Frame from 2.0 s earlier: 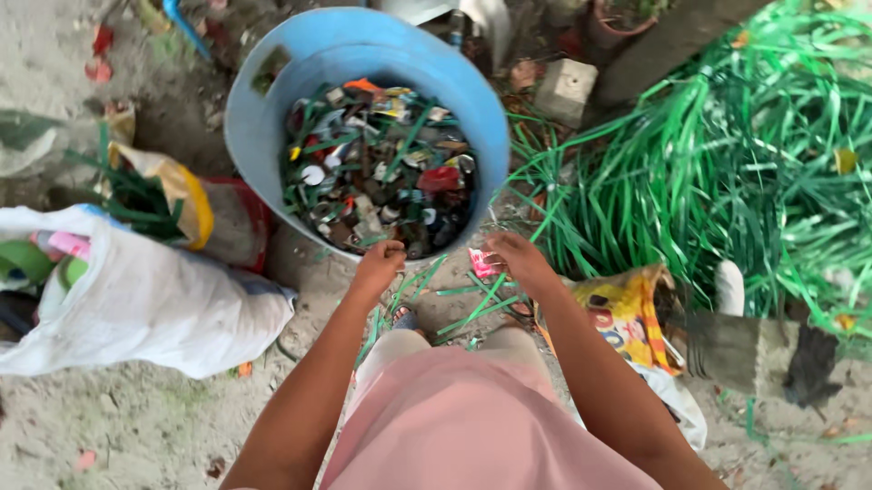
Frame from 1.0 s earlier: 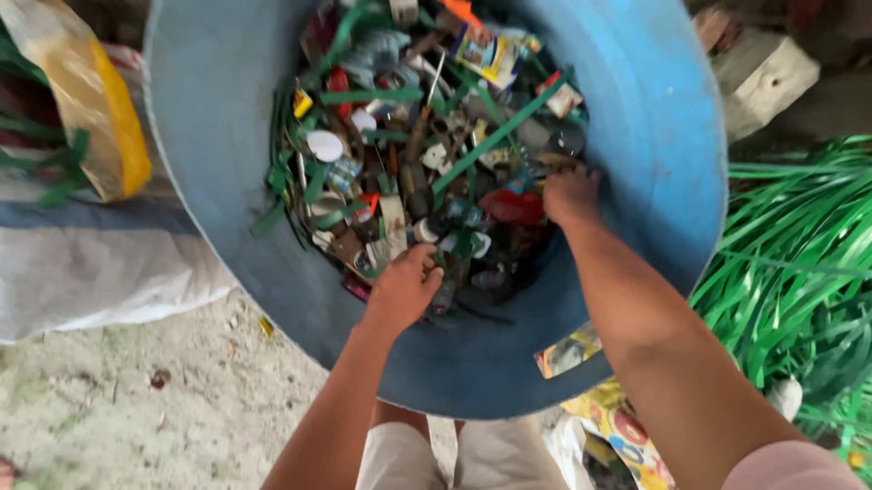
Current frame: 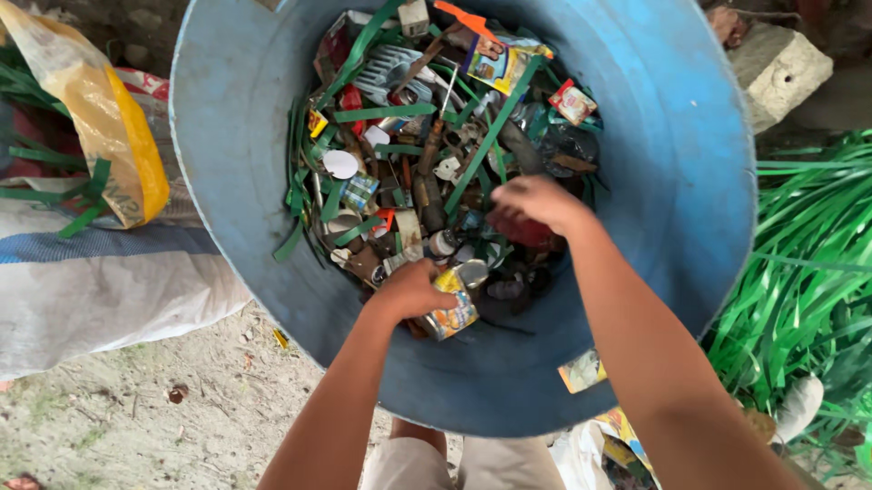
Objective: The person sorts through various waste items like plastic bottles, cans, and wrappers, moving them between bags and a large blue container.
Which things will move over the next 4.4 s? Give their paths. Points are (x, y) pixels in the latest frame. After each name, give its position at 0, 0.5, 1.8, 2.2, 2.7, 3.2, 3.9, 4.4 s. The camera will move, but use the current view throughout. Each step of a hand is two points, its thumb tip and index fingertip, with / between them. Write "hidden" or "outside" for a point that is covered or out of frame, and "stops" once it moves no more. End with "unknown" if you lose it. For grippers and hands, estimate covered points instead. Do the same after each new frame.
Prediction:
crushed yellow and blue can: (452, 302) (435, 269) (384, 241) (391, 243) (370, 274) (524, 395) outside outside
crushed yellow-green can: hidden (515, 159) (333, 198) (343, 201) (315, 238) (513, 359) outside outside
rusty metal cylinder piece: (428, 199) (428, 199) (438, 196) (451, 200) (464, 301) (604, 455) hidden hidden
left hand: (452, 303)/(433, 270) (439, 266)/(416, 251) (358, 226)/(354, 211) (362, 228)/(365, 216) (321, 255)/(348, 251) (516, 378)/(518, 375) outside outside
right hand: (499, 196)/(497, 200) (514, 176)/(534, 171) (434, 215)/(455, 201) (454, 213)/(473, 209) (485, 318)/(504, 293) (603, 476)/(607, 460) outside outside

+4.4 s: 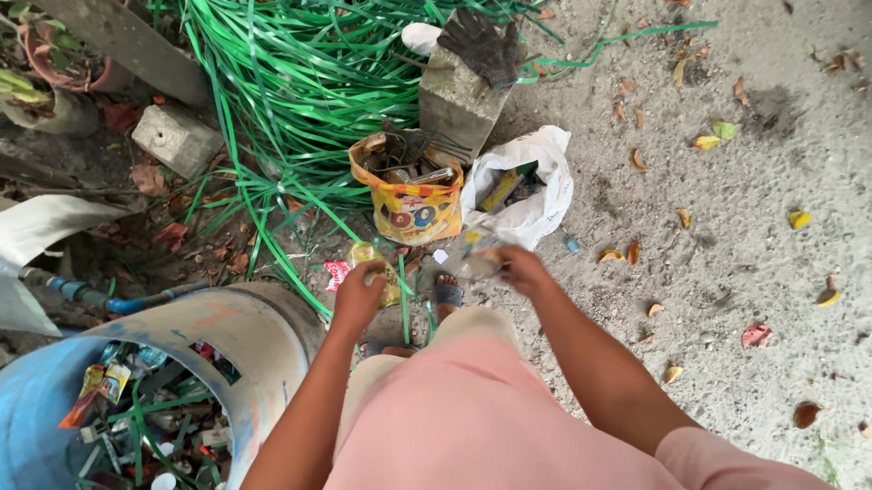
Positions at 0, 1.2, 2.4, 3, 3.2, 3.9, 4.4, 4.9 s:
crushed yellow-green can: (372, 268) (466, 273) hidden hidden hidden hidden hidden hidden
clear bottle with green label: hidden hidden hidden hidden hidden (326, 370) (221, 347) outside
left hand: (381, 276)/(380, 264) (394, 305)/(386, 282) (170, 483)/(154, 458) outside/(98, 483) (112, 464)/(102, 455) (211, 386)/(217, 400) (80, 414)/(113, 413) outside
right hand: (501, 248)/(494, 248) (482, 275)/(476, 278) (231, 399)/(230, 394) (111, 419)/(122, 412) (159, 383)/(163, 379) (252, 377)/(259, 361) (85, 417)/(92, 392) outside

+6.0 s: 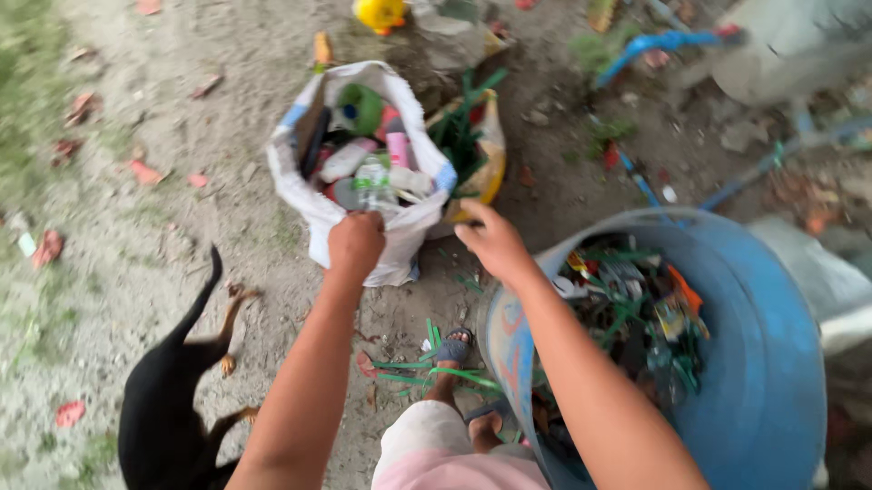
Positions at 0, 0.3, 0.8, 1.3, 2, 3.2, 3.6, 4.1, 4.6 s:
white plastic jar: hidden hidden hidden hidden hidden (569, 359) (569, 349) (568, 321) (359, 162)
clear bottle with blue label: (693, 388) (693, 388) (693, 388) (693, 388) (693, 388) (689, 404) (674, 376) (645, 363) (544, 284)
large white sack with blue stripe: (360, 170) (377, 165) stops
left hand: (373, 231)/(377, 228) (522, 253)/(523, 248) (620, 326)/(639, 313) (612, 328)/(625, 312) (612, 329)/(622, 314) (612, 374)/(619, 345) (618, 359)/(606, 332) (603, 325)/(588, 323) (377, 211)/(337, 187)
right hand: (459, 228)/(464, 202) (581, 324)/(571, 311) (617, 373)/(614, 366) (575, 332)/(577, 337) (589, 329)/(592, 332) (656, 380)/(668, 357) (677, 381)/(682, 373) (719, 416)/(732, 406) (603, 330)/(603, 323)

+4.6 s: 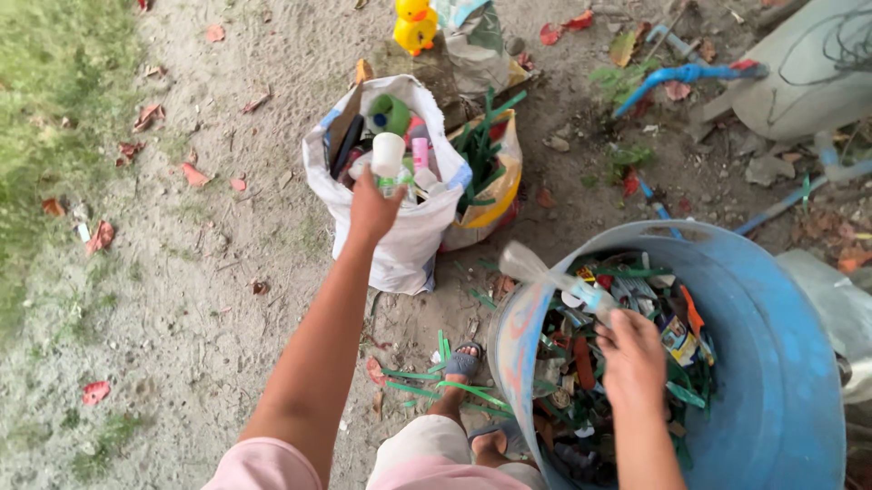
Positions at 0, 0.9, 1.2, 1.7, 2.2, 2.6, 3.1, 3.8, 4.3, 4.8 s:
white plastic jar: (387, 154) (416, 118) stops
clear bottle with blue label: (559, 282) (401, 134) stops
gray plastic pronged scoop: (737, 309) (737, 309) (737, 309) (737, 309) (670, 281) (693, 322) (637, 370) (510, 169) (398, 158) hidden
large white sack with blue stripe: (386, 184) (386, 184) (386, 184) (386, 184) (386, 184) (386, 184) (386, 184) (386, 184) (409, 149) (424, 163)
left hand: (404, 188)/(368, 164) (538, 280)/(530, 276) (602, 294)/(620, 265) (630, 298)/(644, 282) (622, 300)/(634, 283) (636, 319)/(634, 292) (648, 350)/(616, 350) (461, 201)/(440, 172) (402, 191)/(405, 184) (568, 263)/(577, 246)
right hand: (619, 316)/(619, 311) (550, 294)/(540, 288) (638, 330)/(628, 326) (641, 306)/(649, 296) (634, 298)/(633, 293) (687, 368)/(674, 349) (658, 380)/(651, 371) (519, 200)/(532, 184) (441, 157)/(449, 133) (581, 287)/(575, 278)

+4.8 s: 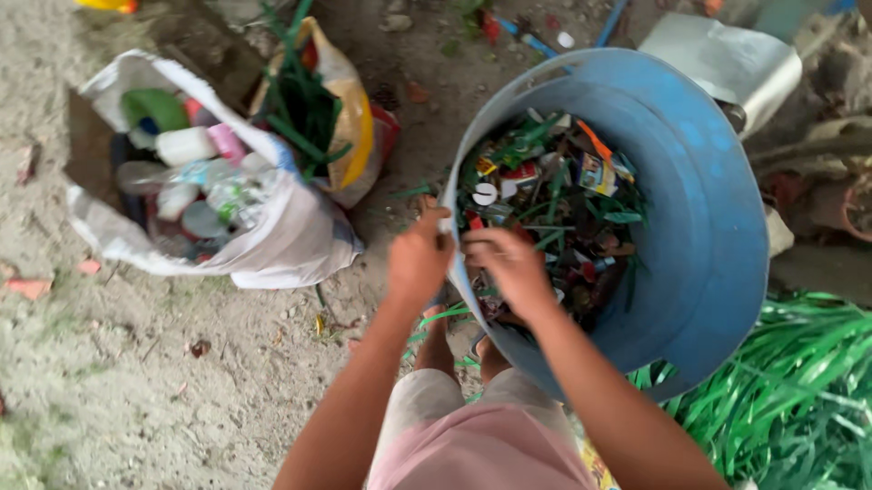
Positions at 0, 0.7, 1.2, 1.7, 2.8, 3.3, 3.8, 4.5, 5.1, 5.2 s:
red and white aerosol can: (518, 178) (518, 178) (517, 228) (608, 279) (613, 440) (580, 452) (608, 456) stops
left hand: (449, 239)/(446, 214) (506, 231)/(509, 210) (502, 221)/(502, 204) (539, 258)/(544, 209) (635, 431)/(663, 412) (623, 469)/(639, 454) (625, 484)/(641, 469) (586, 393)/(599, 377) (457, 271)/(458, 252) (452, 257)/(452, 239)
right hand: (479, 250)/(468, 241) (521, 202)/(527, 179) (517, 250)/(533, 222) (631, 296)/(649, 282) (635, 478)/(635, 489) (602, 480)/(591, 471) (613, 454)/(605, 443) (621, 436)/(613, 421) (578, 380)/(568, 363) (568, 354)/(560, 340)

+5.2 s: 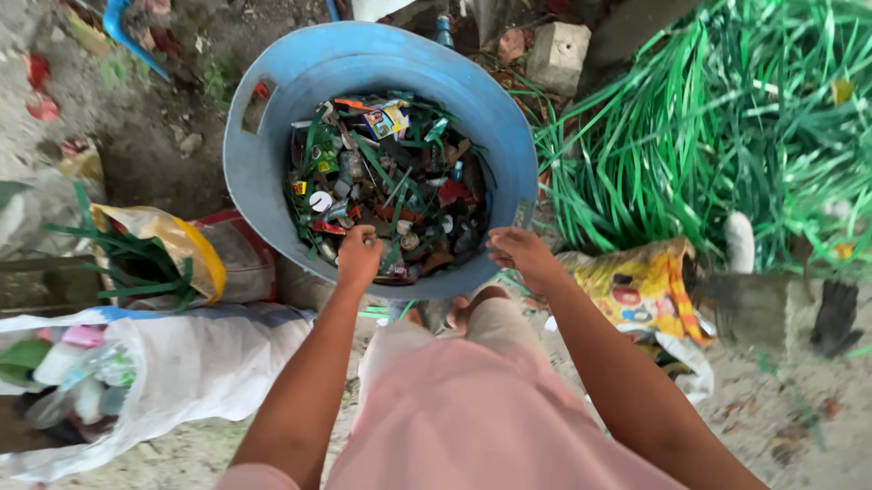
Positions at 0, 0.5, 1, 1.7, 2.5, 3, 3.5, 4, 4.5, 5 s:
rusty brown aerosol can: hidden (464, 159) (468, 163) (455, 158) (458, 189) (565, 328) (612, 400) (638, 389) hidden hidden
small white bag: (668, 362) (668, 362) (668, 362) (668, 362) (668, 362) (668, 362) (668, 362) (667, 405) (648, 409) (672, 441)
left hand: (379, 241)/(370, 229) (401, 205)/(390, 191) (419, 179)/(409, 168) (421, 181)/(411, 173) (440, 211)/(437, 170) (538, 321)/(560, 288) (589, 417)/(595, 395) (594, 425)/(594, 406) (589, 397)/(573, 403) (619, 403)/(621, 403)
right hand: (498, 238)/(493, 234) (463, 166)/(472, 162) (455, 178)/(473, 168) (444, 161)/(461, 144) (463, 201)/(480, 164) (572, 352)/(582, 340) (611, 421)/(603, 425) (637, 427)/(649, 436) outside/(690, 470) outside

